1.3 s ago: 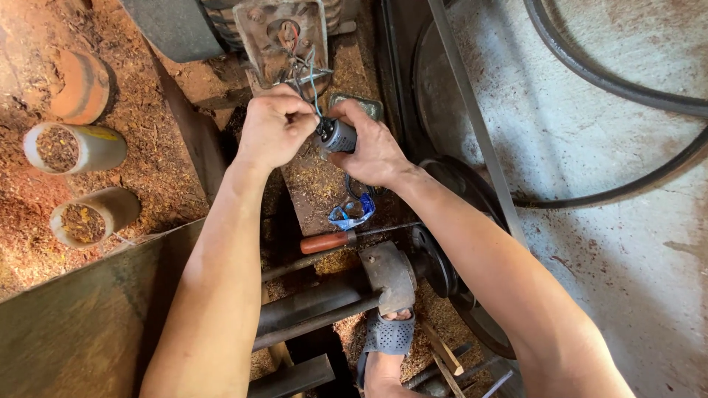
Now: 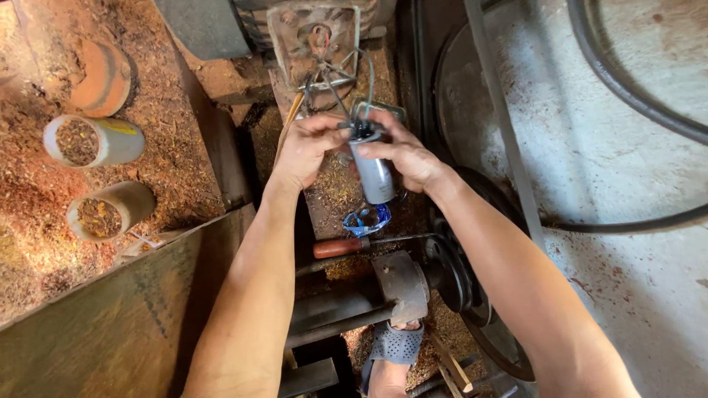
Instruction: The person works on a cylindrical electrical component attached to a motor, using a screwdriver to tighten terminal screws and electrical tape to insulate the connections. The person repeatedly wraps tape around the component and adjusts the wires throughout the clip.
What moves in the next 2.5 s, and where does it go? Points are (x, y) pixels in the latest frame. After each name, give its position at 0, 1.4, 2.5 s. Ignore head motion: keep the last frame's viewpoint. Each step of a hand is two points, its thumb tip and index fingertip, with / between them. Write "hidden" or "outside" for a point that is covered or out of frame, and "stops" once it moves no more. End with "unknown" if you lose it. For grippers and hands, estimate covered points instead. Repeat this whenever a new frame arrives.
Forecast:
gray cylindrical capacitor: (372, 166) (363, 136) (373, 140)
left hand: (342, 132)/(345, 122) (342, 140)/(344, 138) (329, 133)/(336, 124)
right hand: (359, 152)/(359, 112) (354, 150)/(370, 118) (371, 161)/(386, 118)

